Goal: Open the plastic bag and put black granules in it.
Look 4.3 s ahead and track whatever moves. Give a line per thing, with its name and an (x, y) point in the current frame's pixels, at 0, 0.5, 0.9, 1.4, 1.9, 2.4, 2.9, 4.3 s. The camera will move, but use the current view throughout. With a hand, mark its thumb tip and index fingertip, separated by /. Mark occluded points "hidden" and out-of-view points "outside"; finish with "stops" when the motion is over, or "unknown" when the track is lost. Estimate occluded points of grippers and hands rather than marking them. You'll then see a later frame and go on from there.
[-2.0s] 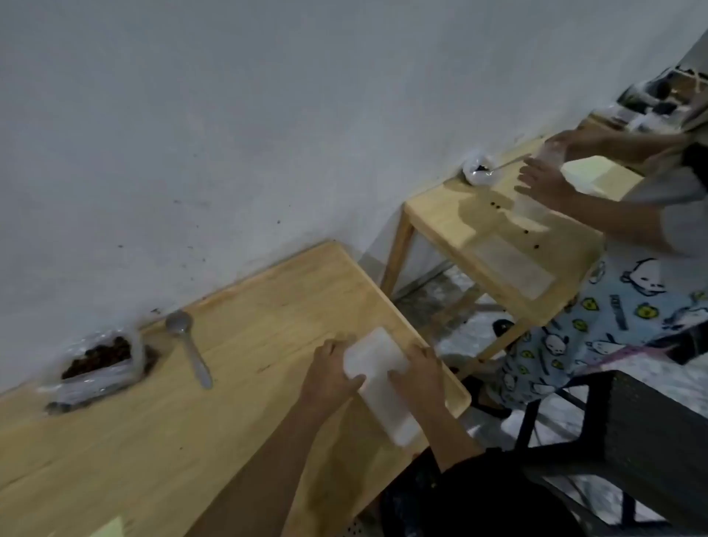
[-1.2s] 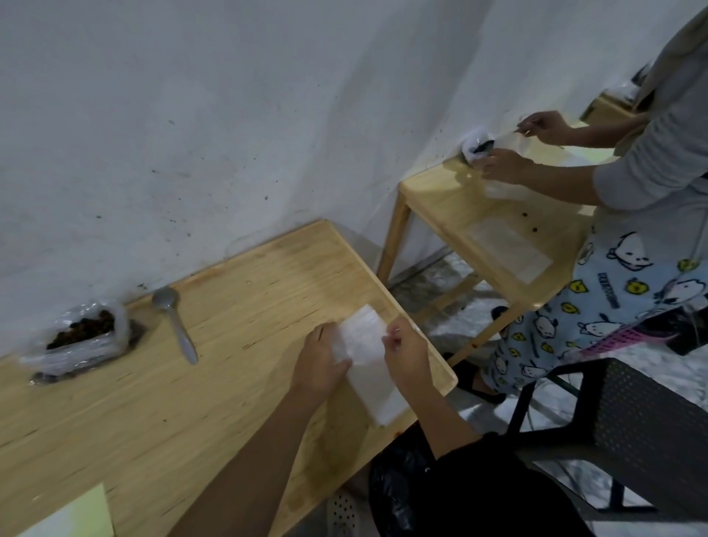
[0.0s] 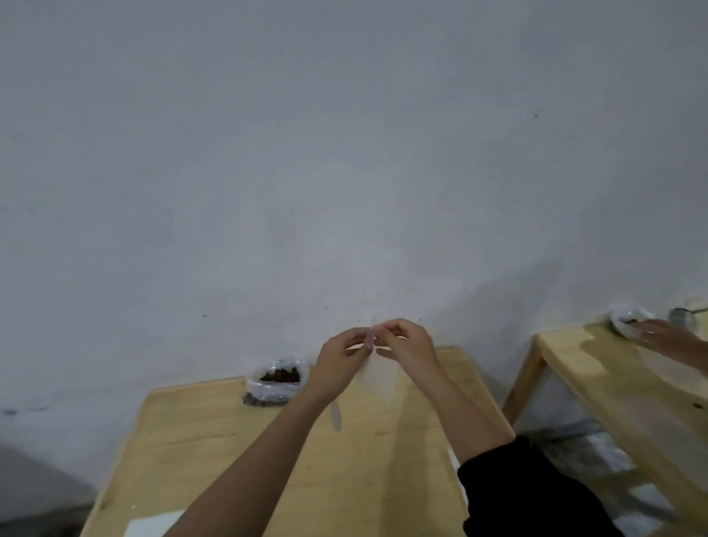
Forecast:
translucent plastic zip bag: (379, 368) (333, 354) (340, 356) (348, 358) (344, 362) (347, 364) (352, 374) (354, 378)
left hand: (372, 341)/(380, 335) (337, 341)/(332, 324) (333, 338)/(335, 322) (336, 336)/(344, 326) (330, 361)/(338, 335) (325, 354)/(339, 336) (328, 359)/(340, 343) (335, 369)/(340, 372)
right hand: (377, 331)/(376, 335) (327, 321)/(327, 320) (331, 322)/(330, 320) (336, 324)/(338, 322) (336, 342)/(332, 338) (346, 342)/(337, 344) (354, 349)/(351, 357) (355, 356)/(348, 357)

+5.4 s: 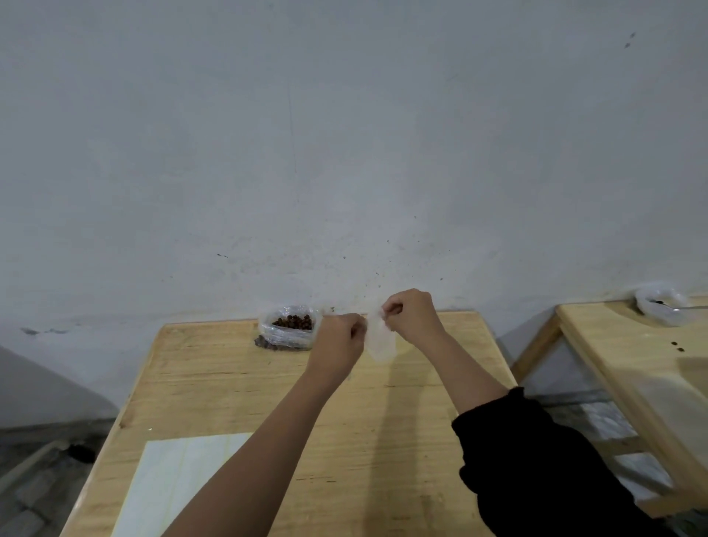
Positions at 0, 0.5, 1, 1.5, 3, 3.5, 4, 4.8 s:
translucent plastic zip bag: (379, 334) (367, 324) (357, 310) (352, 327) (253, 313) (250, 315) (226, 331) (246, 332)
metal spoon: (346, 368) (346, 368) (346, 368) (346, 368) (350, 334) (347, 306) (308, 316) (322, 309)
left hand: (358, 326)/(362, 335) (393, 362)/(357, 281) (383, 339)/(344, 270) (382, 352)/(361, 293) (271, 322)/(254, 289) (269, 325)/(250, 289) (244, 344)/(233, 302) (277, 343)/(257, 293)
right hand: (397, 318)/(384, 317) (378, 301)/(371, 303) (373, 291)/(371, 288) (349, 337)/(353, 312) (356, 355)/(354, 358) (373, 304)/(365, 309) (326, 312)/(319, 312) (353, 305)/(345, 304)

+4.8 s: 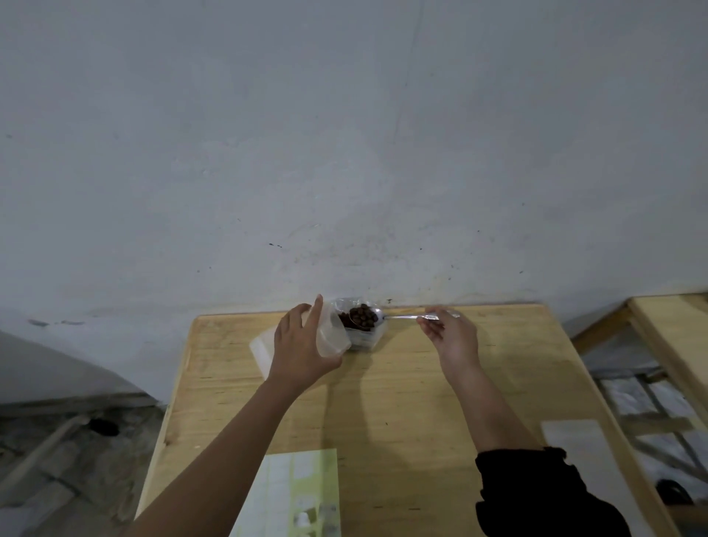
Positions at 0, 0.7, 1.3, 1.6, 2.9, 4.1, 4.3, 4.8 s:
translucent plastic zip bag: (306, 340) (308, 344) (284, 350) (307, 346) (276, 352) (293, 334) (291, 329) (310, 326)
metal spoon: (403, 317) (393, 315) (376, 323) (398, 318) (362, 327) (377, 314) (366, 324) (370, 330)
left hand: (345, 354)/(316, 292) (342, 360)/(310, 301) (320, 363)/(291, 304) (345, 362)/(318, 301) (308, 366)/(279, 308) (324, 349)/(295, 291) (322, 349)/(291, 291) (336, 348)/(306, 288)
right hand: (435, 310)/(428, 311) (413, 308)/(404, 309) (402, 321)/(393, 320) (433, 312)/(427, 313) (388, 325)/(379, 325) (410, 311)/(401, 310) (385, 322)/(379, 320) (410, 320)/(407, 319)

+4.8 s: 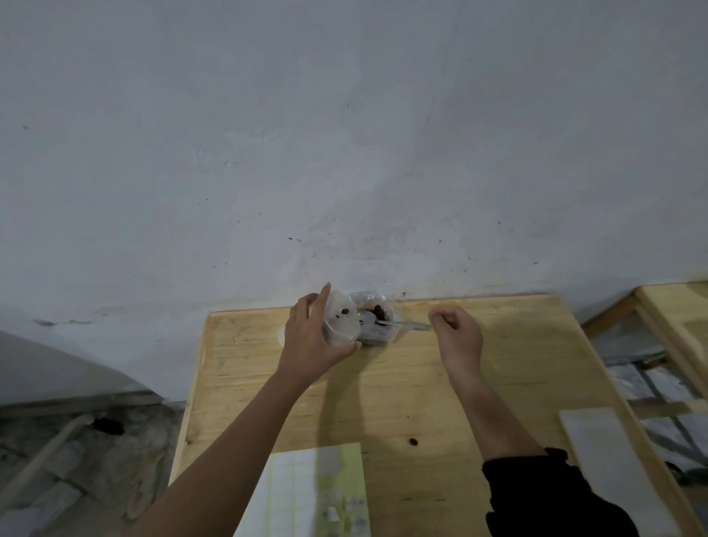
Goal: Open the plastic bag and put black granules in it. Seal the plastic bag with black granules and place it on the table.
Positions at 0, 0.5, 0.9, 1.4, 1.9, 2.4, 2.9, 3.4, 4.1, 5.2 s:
translucent plastic zip bag: (333, 321) (357, 318) (385, 322) (387, 320) (390, 326) (381, 322) (386, 318) (397, 337) (501, 391) (469, 514)
metal spoon: (394, 323) hidden hidden hidden hidden (423, 345) (423, 345) hidden hidden hidden
left hand: (361, 342)/(327, 282) (388, 348)/(347, 277) (367, 273)/(362, 256) (373, 260)/(365, 242) (384, 276)/(381, 258) (363, 274)/(374, 261) (380, 278)/(388, 264) (376, 282)/(394, 275) (479, 372)/(458, 325) (499, 446)/(494, 417)
right hand: (432, 313)/(429, 312) (374, 323)/(373, 330) (422, 267)/(420, 260) (423, 264)/(429, 250) (399, 275)/(404, 276) (397, 285)/(400, 274) (405, 284)/(413, 263) (429, 297)/(436, 281) (523, 358)/(548, 330) (530, 457)/(531, 445)

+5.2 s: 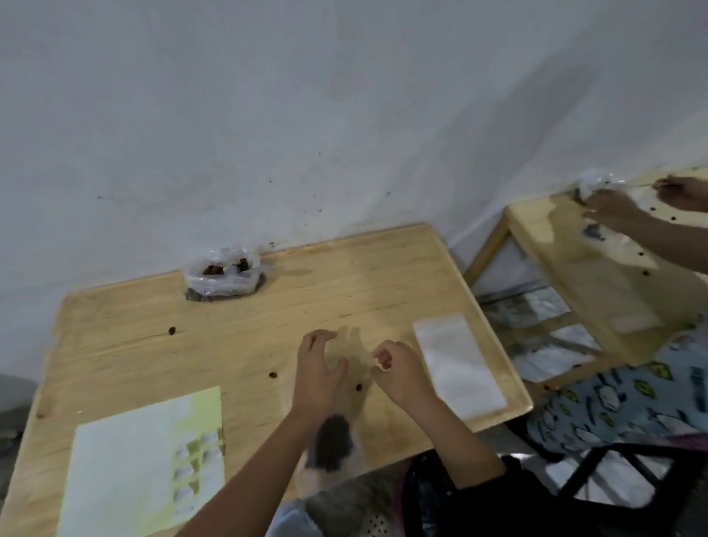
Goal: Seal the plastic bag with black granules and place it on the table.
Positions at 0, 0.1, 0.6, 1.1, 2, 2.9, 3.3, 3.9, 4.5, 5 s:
translucent plastic zip bag: hidden hidden (451, 363) (450, 365) (369, 315) (336, 324) (342, 310) (322, 307) (324, 308) (340, 319)
left hand: (340, 363)/(337, 339) (370, 351)/(368, 329) (449, 368)/(421, 341) (438, 363)/(420, 335) (338, 297)/(342, 286) (345, 312)/(332, 285) (359, 313)/(340, 283) (327, 314)/(315, 286) (308, 312)/(325, 295) (314, 307)/(336, 287)
right hand: (369, 367)/(372, 357) (402, 357)/(405, 347) (466, 371)/(479, 353) (475, 371)/(479, 358) (396, 291)/(391, 281) (329, 283)/(329, 280) (339, 277)/(339, 284) (320, 279)/(315, 293) (318, 292)/(313, 291) (337, 293)/(330, 290)

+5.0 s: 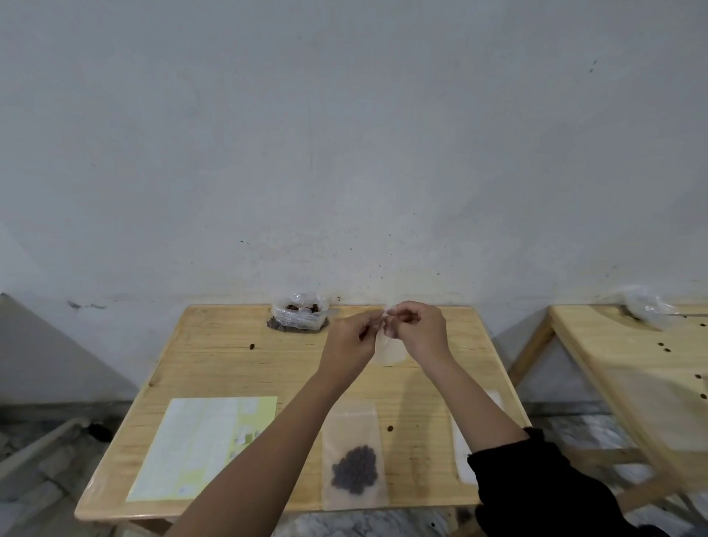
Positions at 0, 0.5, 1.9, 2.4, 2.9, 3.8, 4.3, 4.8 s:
translucent plastic zip bag: (389, 340) (398, 343) (387, 344) (383, 331) (360, 332) (250, 310) (254, 312) (256, 319)
metal spoon: hidden hidden hidden hidden hidden (316, 310) (316, 295) (311, 301)
left hand: (373, 326)/(391, 314) (370, 340)/(383, 323) (409, 386)/(387, 291) (407, 357)/(376, 292) (385, 358)/(363, 295) (274, 310)/(266, 281) (275, 312)/(271, 285) (277, 321)/(277, 292)
right hand: (390, 323)/(387, 316) (391, 332)/(389, 327) (396, 328)/(390, 331) (397, 322)/(394, 321) (357, 341)/(358, 319) (324, 315)/(328, 314) (333, 285)/(328, 287) (324, 297)/(318, 295)

